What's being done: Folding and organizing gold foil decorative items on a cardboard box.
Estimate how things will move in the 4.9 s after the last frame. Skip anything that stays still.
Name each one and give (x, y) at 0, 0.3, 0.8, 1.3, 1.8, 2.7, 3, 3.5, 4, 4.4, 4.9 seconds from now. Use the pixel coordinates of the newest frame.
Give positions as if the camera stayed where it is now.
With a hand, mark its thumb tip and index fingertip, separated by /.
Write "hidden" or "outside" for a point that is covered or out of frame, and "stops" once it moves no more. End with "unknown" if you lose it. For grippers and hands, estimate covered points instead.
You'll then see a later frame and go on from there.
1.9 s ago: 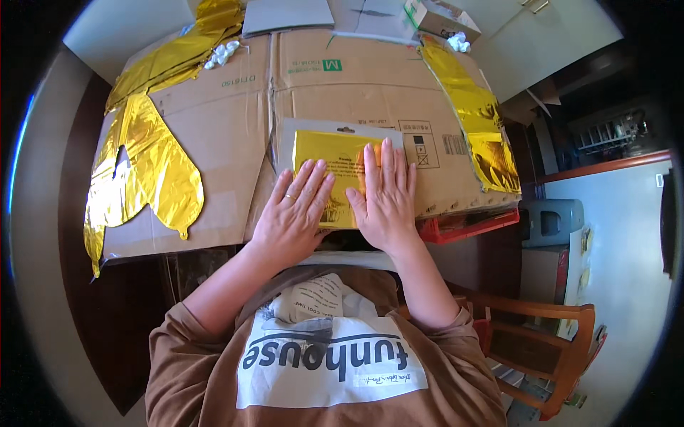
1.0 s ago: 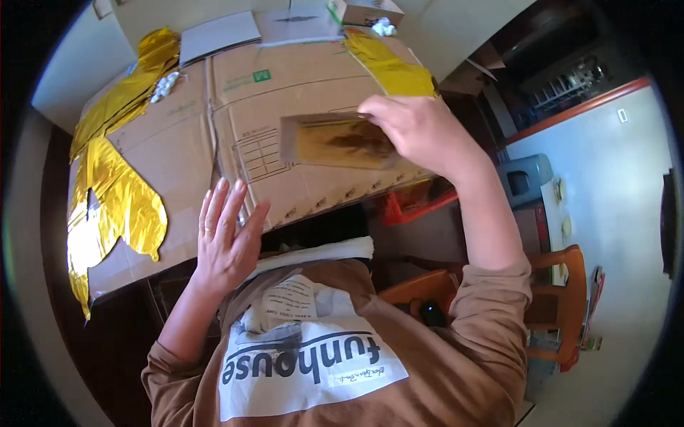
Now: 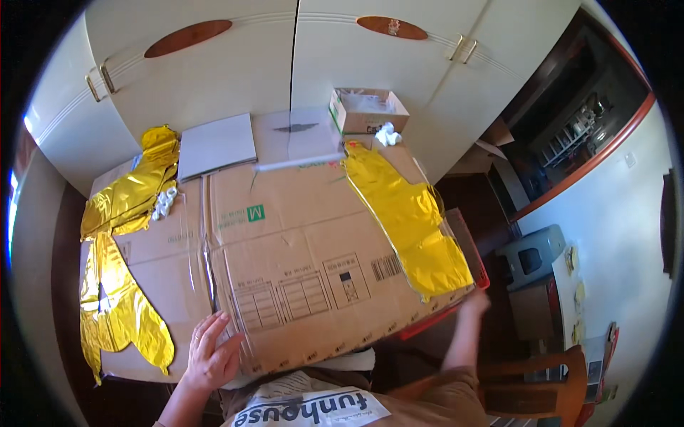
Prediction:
bunch of white plastic straws: hidden hidden (356, 105) (360, 99) (244, 181) (202, 197) (207, 198) (203, 208) (191, 209) stops
left hand: (232, 347)/(239, 336) (240, 336)/(250, 322) (228, 321)/(236, 307) (223, 323)/(231, 310) (220, 337)/(226, 322) (202, 227)/(196, 211) (196, 223)/(197, 211) (133, 215)/(131, 210) (167, 347)/(156, 337) (156, 342)/(154, 336) (159, 341)/(155, 341)
right hand: (474, 287)/(473, 289) (444, 129)/(443, 116) (368, 111)/(362, 103) (363, 87)/(362, 82) (224, 164)/(225, 165) (278, 180)/(284, 175) (231, 189)/(228, 183) (205, 198)/(207, 196) (162, 305)/(166, 302) (174, 338)/(172, 330) (168, 334)/(165, 325)

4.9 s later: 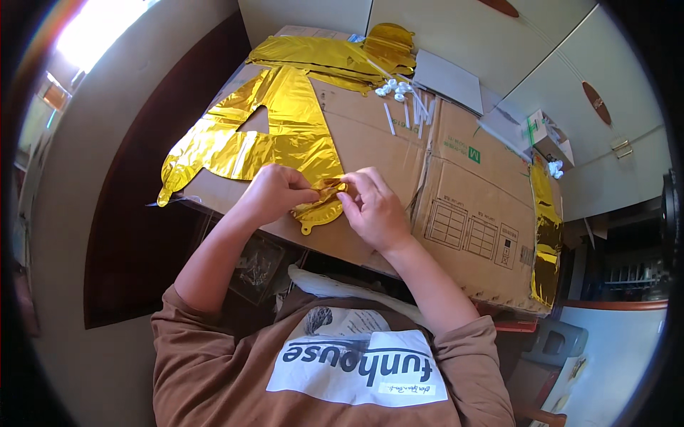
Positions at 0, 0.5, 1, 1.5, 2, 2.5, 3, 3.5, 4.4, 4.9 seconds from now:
gold foil letter A balloon: (273, 139) (272, 133) (266, 126) (238, 101) (77, 157) (262, 142) (456, 202) (475, 203) (484, 197) (499, 208)
left hand: (315, 197)/(305, 195) (311, 179)/(300, 175) (245, 117)/(247, 116) (203, 76)/(205, 80) (32, 213)/(39, 225) (374, 241)/(377, 224) (461, 244)/(464, 219) (412, 189)/(414, 169) (393, 176)/(400, 149) (450, 186)/(460, 172)
right hand: (340, 196)/(343, 186) (337, 211)/(340, 198) (333, 199)/(332, 181) (314, 158)/(318, 134) (304, 161)/(309, 136) (412, 135)/(381, 137) (479, 232)/(484, 216) (497, 216)/(503, 199) (492, 213)/(496, 200) (530, 179)/(538, 184)

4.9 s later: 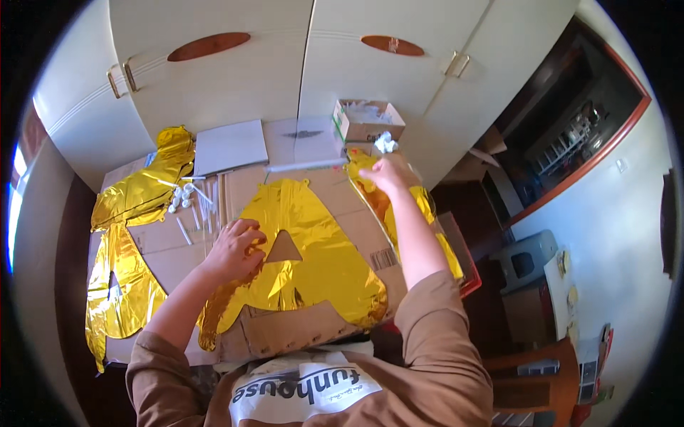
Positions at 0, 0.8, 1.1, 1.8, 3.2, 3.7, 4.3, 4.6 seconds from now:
gold foil letter A balloon: (299, 251) (233, 288) stops
long narrow gold foil balloon: (411, 213) (403, 202) (447, 204) (584, 302) (182, 198) stops
left hand: (259, 254)/(260, 236) (358, 189)/(355, 182) (390, 216)/(384, 191) (402, 229)/(393, 202) (182, 212)/(185, 210) (188, 164)/(187, 161) (184, 157)/(181, 161) (175, 153)/(176, 150)
right hand: (360, 174)/(374, 171) (408, 169)/(403, 166) (474, 185)/(464, 173) (598, 272)/(601, 262) (201, 178)/(198, 180) (207, 170)/(206, 172) (198, 154)/(197, 153) (200, 158)/(198, 157)

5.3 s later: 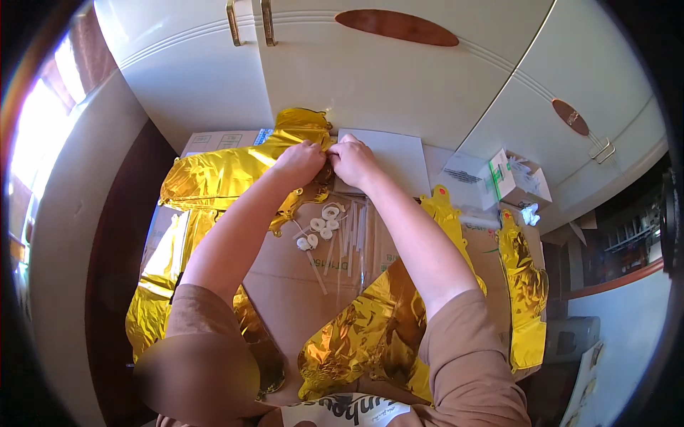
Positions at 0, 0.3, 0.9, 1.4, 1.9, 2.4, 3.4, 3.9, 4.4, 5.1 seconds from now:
gold foil letter L balloon: (244, 171) (242, 171) (266, 153) (72, 98) (417, 366) (463, 382) (441, 320) (437, 325) (435, 334) (434, 352)
left hand: (316, 166)/(313, 161) (317, 159)/(307, 154) (277, 127)/(277, 128) unknown
right hand: (333, 156)/(328, 152) (333, 154)/(331, 145) (309, 172)/(308, 164) (308, 177)/(302, 166) (472, 361)/(559, 219) (486, 353)/(482, 326) (434, 375)/(435, 367) (428, 382)/(430, 371) (444, 400)/(436, 400) (458, 397)/(456, 389)

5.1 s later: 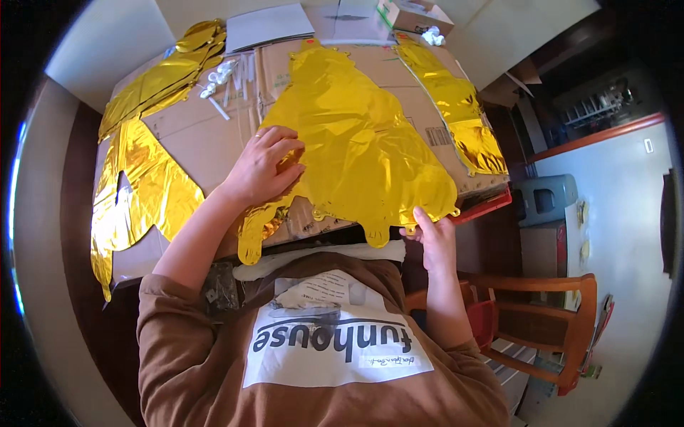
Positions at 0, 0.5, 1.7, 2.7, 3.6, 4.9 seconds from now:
left hand: (296, 166)/(300, 144) (296, 161)/(299, 142) (335, 162)/(338, 137) (340, 180)/(343, 147) (328, 163)/(344, 145) (361, 183)/(376, 163)
right hand: (416, 209)/(412, 204) (417, 209)/(413, 208) (419, 213)/(418, 209) (392, 218)/(401, 212) (378, 202)/(377, 181) (393, 223)/(386, 210)

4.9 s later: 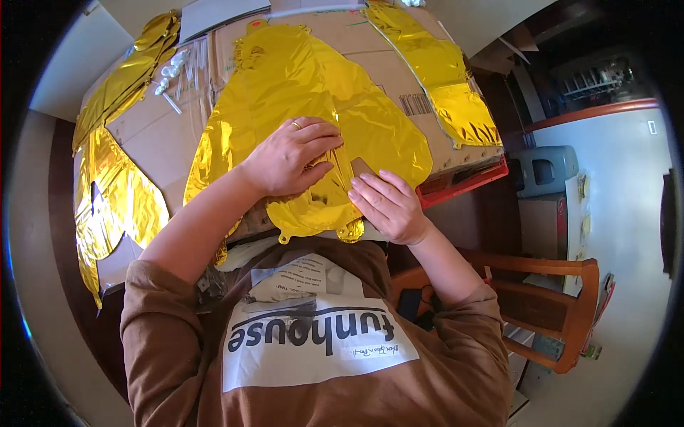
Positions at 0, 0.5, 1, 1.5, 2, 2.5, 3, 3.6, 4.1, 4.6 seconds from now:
gold foil letter A balloon: (379, 133) (379, 133) (379, 133) (379, 133) (379, 133) (379, 133) (379, 133) (339, 90) (339, 93) (336, 102)
gold foil letter L balloon: (299, 117) (299, 114) (296, 114) (297, 112) (295, 116) (297, 115) (292, 104) (303, 121) stops
left hand: (325, 164)/(340, 141) (323, 164)/(340, 140) (321, 163)/(339, 140) (327, 165)/(339, 144) (327, 168)/(339, 146) (327, 169)/(341, 145) (322, 138)/(328, 119) (304, 106)/(310, 83) (304, 107)/(308, 84) (303, 107)/(302, 87)
right hand: (364, 207)/(356, 193) (359, 207)/(352, 191) (361, 209)/(348, 194) (361, 211)/(350, 194) (377, 214)/(373, 207) (354, 206)/(349, 216) (368, 75)/(385, 78) (358, 64)/(361, 57) (326, 73)/(333, 60) (334, 91)/(328, 77)

